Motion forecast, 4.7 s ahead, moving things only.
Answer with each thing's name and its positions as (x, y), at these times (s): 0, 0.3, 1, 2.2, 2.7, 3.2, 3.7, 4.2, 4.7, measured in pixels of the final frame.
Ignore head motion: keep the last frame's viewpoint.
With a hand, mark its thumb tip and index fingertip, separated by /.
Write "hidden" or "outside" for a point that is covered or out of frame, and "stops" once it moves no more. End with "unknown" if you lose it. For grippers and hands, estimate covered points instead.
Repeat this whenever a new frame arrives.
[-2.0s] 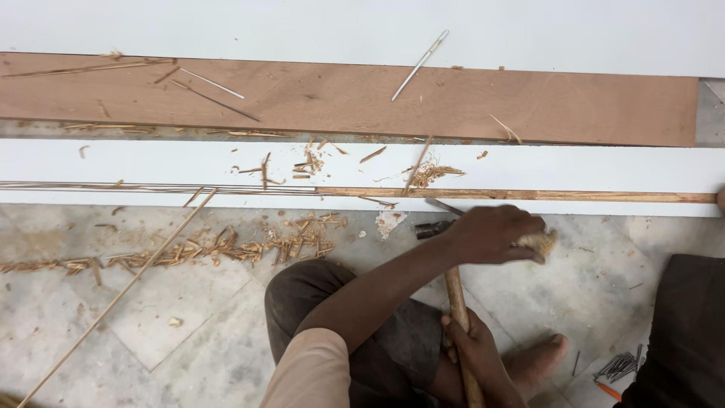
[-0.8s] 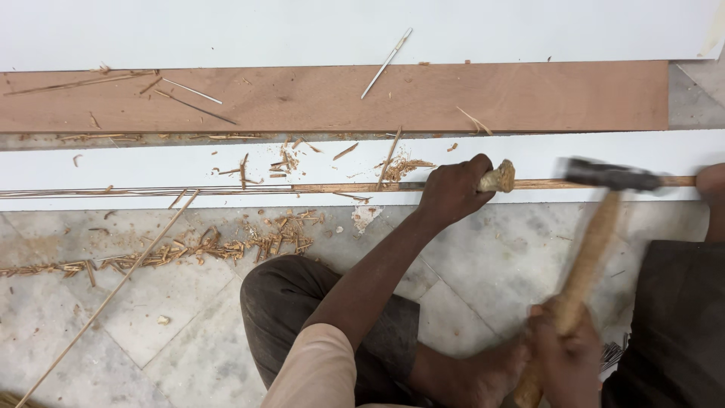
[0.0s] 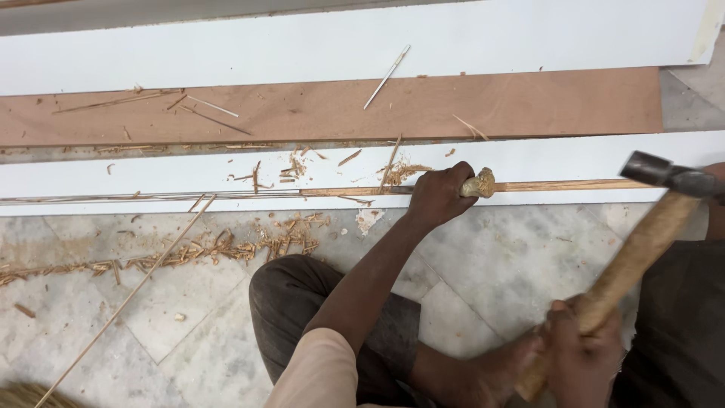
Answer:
ball-peen hammer with wooden handle: (630, 261) (571, 262) (470, 274) (476, 267) (469, 259) (464, 274) (451, 281) (457, 290) (457, 288)
chisel with green and wooden handle: (442, 188) (433, 187) (410, 256) (426, 272) stops
left hand: (477, 192)/(467, 179) (466, 193)/(457, 180) (428, 278)/(438, 267) (420, 204)/(422, 155) (394, 231)/(385, 224) outside outside (347, 344)/(349, 324) (328, 214)/(322, 198)
right hand: (550, 306)/(556, 309) (530, 305)/(535, 307) (472, 309)/(489, 295) (453, 300)/(466, 275) (455, 296)/(475, 270) (455, 287)/(467, 274) (436, 295)/(460, 286) (446, 306)/(462, 293) (442, 307)/(462, 298)

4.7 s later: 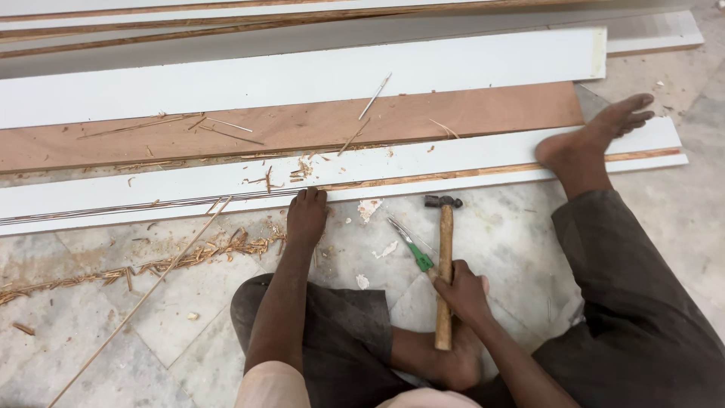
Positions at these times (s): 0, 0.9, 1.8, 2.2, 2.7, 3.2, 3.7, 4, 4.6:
ball-peen hammer with wooden handle: (445, 261) (478, 263) (475, 268) (475, 263) (573, 224) (559, 203) (569, 202) (562, 201) (588, 199)
chisel with green and wooden handle: (420, 257) (420, 257) (435, 147) (442, 182) (461, 183) (449, 180) (447, 180) stops
long white board with a chiseled groove: (351, 175) (386, 177) (358, 191) stops
left hand: (328, 211)/(323, 196) (347, 208)/(346, 200) (449, 151)/(445, 146) (479, 184)/(463, 172) (496, 185)/(483, 174) (481, 179)/(469, 173) (479, 180)/(468, 172) stops
right hand: (435, 278)/(451, 271) (477, 271)/(475, 273) (475, 294)/(470, 297) (475, 286)/(470, 292) (551, 255)/(551, 252) (538, 237)/(539, 235) (530, 240)/(531, 239) (533, 240)/(534, 237) (557, 232)/(559, 226)

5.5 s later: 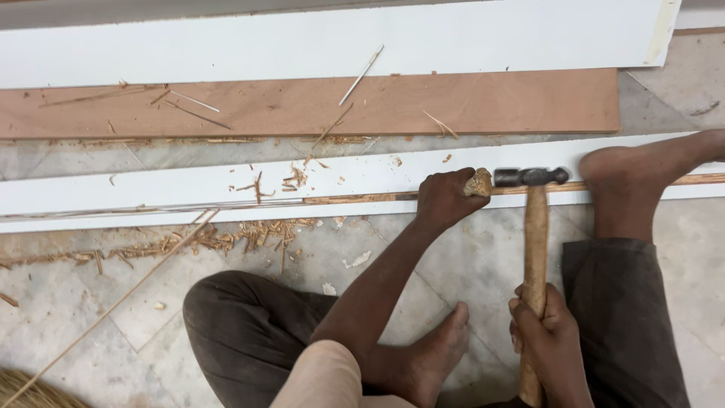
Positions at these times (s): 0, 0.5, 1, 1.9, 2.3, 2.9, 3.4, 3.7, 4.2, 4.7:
ball-peen hammer with wooden handle: (535, 266) (585, 260) (600, 262) (538, 269) (474, 276) (505, 284) (525, 270) (472, 258) (504, 269) (423, 268)
chisel with green and wooden handle: (449, 189) (442, 189) (431, 196) (233, 145) (354, 203) (359, 193) (362, 192) (360, 193) (365, 193) (357, 194)
left hand: (487, 198)/(475, 182) (480, 194)/(470, 177) (466, 204)/(456, 180) (281, 134)/(262, 121) (391, 212)/(382, 198) (396, 198)/(387, 185) stops
right hand: (517, 300)/(519, 295) (539, 299)/(543, 291) (545, 298)/(552, 290) (503, 300)/(510, 292) (455, 317)/(456, 307) (461, 327)/(468, 316) (455, 313)/(465, 304) (443, 311)/(450, 299) (439, 306)/(449, 297) (415, 308)/(423, 299)

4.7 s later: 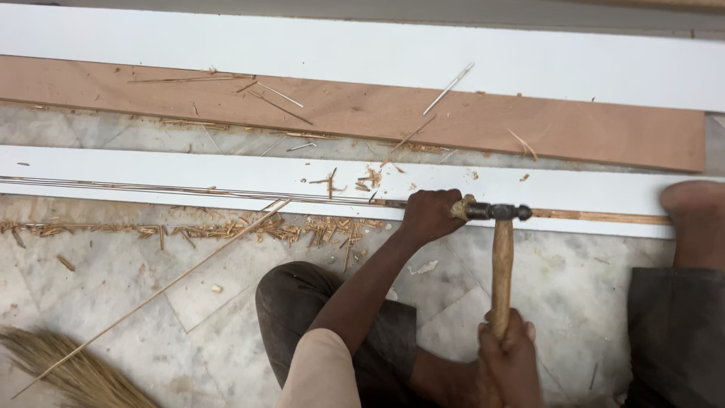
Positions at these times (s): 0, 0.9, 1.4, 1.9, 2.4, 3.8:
ball-peen hammer with wooden handle: (501, 283) (513, 282) (537, 275) (601, 286) (627, 282) (533, 277)
chisel with green and wooden handle: (428, 206) (421, 205) (417, 206) (414, 207) (393, 207) (393, 190)
left hand: (466, 216)/(457, 202) (458, 219)/(450, 203) (453, 217)/(446, 199) (449, 217)/(443, 198) (424, 215)/(418, 201) (423, 194)/(414, 178)
right hand: (492, 322)/(500, 314) (498, 323)/(501, 317) (513, 317)/(516, 311) (531, 317)/(537, 310) (565, 309)/(571, 305) (508, 304)/(510, 300)

